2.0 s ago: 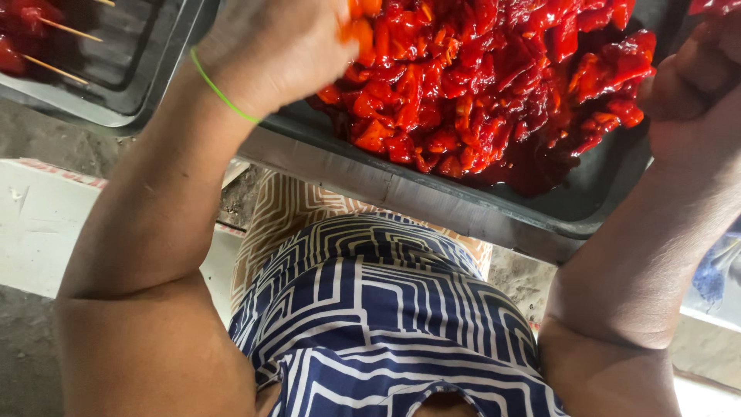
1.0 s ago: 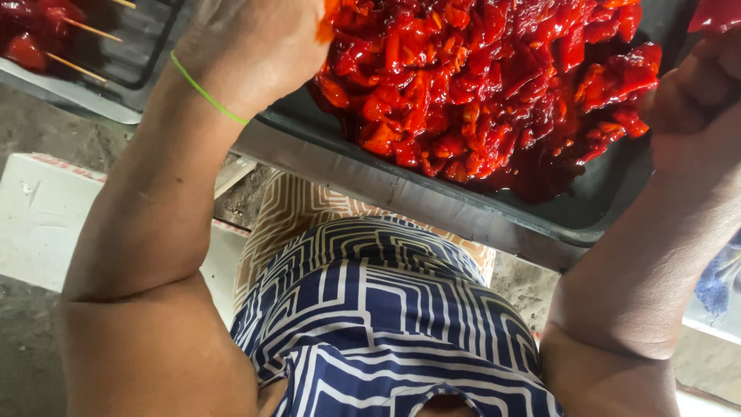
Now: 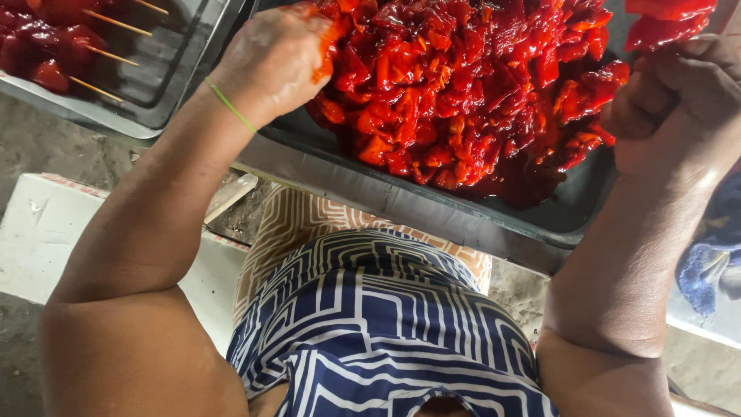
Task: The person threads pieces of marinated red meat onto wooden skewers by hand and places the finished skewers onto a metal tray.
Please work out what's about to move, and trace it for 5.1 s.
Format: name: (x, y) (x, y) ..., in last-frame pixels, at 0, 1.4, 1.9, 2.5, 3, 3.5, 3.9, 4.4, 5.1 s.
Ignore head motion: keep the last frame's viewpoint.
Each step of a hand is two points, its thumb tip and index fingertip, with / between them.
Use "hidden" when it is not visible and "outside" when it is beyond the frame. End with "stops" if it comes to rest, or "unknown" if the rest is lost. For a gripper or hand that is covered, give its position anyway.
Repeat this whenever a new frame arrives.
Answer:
wooden skewer loaded with red meat: (669, 19) (658, 6) (502, 37) (489, 38) (492, 37) (492, 31) (481, 38) (485, 26) (472, 40)
orange-red marinated meat piece: (326, 25) hidden outside outside outside outside outside outside outside
right hand: (669, 63)/(666, 69) (659, 72)/(658, 66) (555, 118)/(551, 111) (553, 119)/(546, 105) (553, 118)/(544, 113) (540, 122)/(535, 112) (519, 127)/(515, 123) (517, 114)/(514, 110) (539, 127)/(529, 111)

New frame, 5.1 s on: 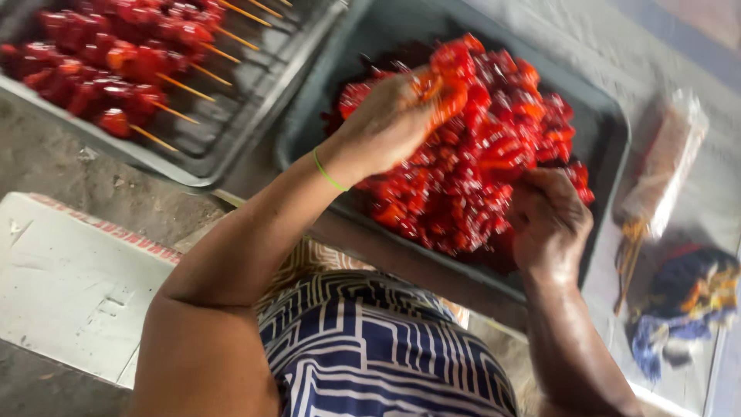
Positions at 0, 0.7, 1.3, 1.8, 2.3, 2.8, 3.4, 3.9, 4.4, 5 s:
wooden skewer loaded with red meat: (486, 122) outside outside outside hidden hidden hidden hidden hidden hidden
thin wooden skewer: hidden hidden hidden hidden hidden (608, 210) (644, 253) (620, 191) (588, 111) (541, 79)
orange-red marinated meat piece: (456, 64) outside hidden hidden hidden hidden hidden hidden hidden hidden
dark red marinated meat piece: hidden hidden hidden hidden hidden hidden hidden (442, 137) (487, 79) (476, 23)
left hand: (431, 109)/(478, 82) (156, 42)/(152, 54) (161, 48)/(158, 52) (208, 48)/(200, 61) (339, 93)/(343, 67) (386, 104)/(408, 64) (440, 124)/(439, 102) (430, 156)/(438, 128) (463, 91)/(473, 67) (471, 27)/(482, 14)
right hand: (529, 193)/(522, 179) outside outside outside (576, 154)/(572, 141) (613, 232)/(611, 222) (640, 299)/(640, 296) (648, 191)/(639, 187) (590, 131)/(589, 126) (544, 140)/(539, 130)

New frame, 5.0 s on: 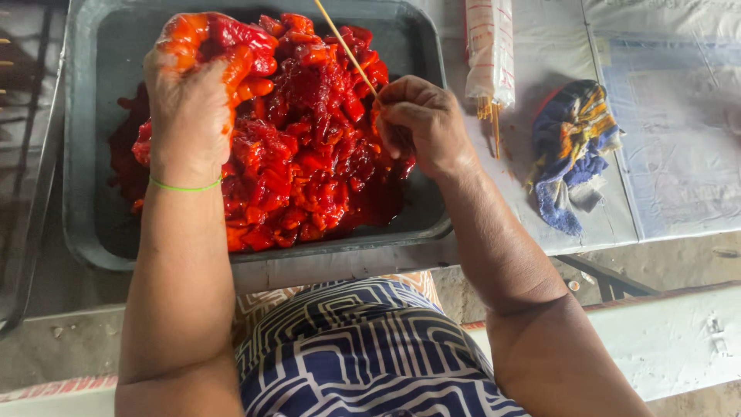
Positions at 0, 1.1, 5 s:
thin wooden skewer: (348, 51) (294, 97) (296, 90)
dark red marinated meat piece: (237, 41) (214, 53) (334, 121)
left hand: (236, 45)/(235, 29) (171, 18)/(207, 15) (198, 37)/(232, 41)
right hand: (388, 107)/(378, 100) (367, 143)/(351, 135) (367, 140)/(364, 136)

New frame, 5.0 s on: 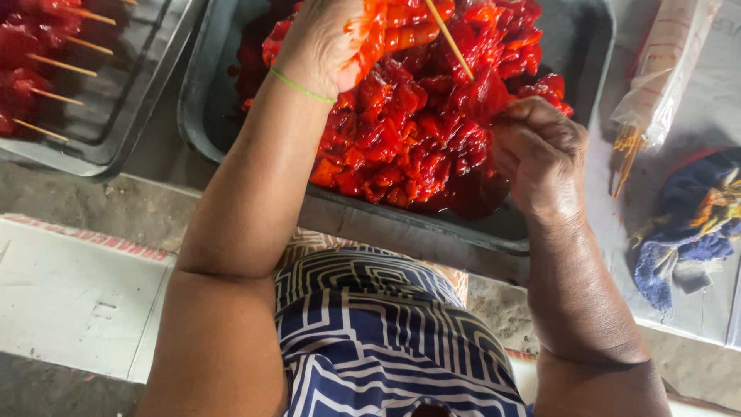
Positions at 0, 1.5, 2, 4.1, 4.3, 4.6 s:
thin wooden skewer: (456, 51) (467, 60) (494, 76) (450, 48) stops
dark red marinated meat piece: (480, 96) (473, 98) (497, 84) (490, 94) stops
flat orange fatty meat piece: hidden hidden (499, 55) (463, 71) stops
right hand: (505, 128)/(505, 122) (492, 131)/(496, 125) (500, 114)/(497, 114) (525, 129)/(519, 119) (526, 130)/(520, 122) (521, 128)/(515, 130)

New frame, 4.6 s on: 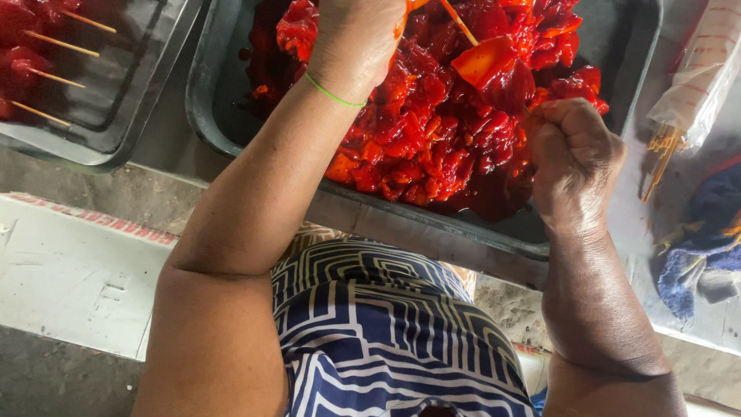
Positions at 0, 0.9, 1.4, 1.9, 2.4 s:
thin wooden skewer: (471, 38) (479, 34) (480, 35) (511, 49) (512, 57)
dark red marinated meat piece: (509, 86) (507, 87) (505, 89) (522, 83) (529, 90)
flat orange fatty meat piece: (483, 60) (486, 55) (485, 56) (515, 59) hidden
glossy red marinated meat chunk: hidden (463, 9) (473, 12) (496, 15) (506, 48)
right hand: (544, 125)/(537, 126) (524, 127)/(523, 118) (520, 129)/(523, 127) (536, 122)/(538, 110) (526, 114)/(525, 109)

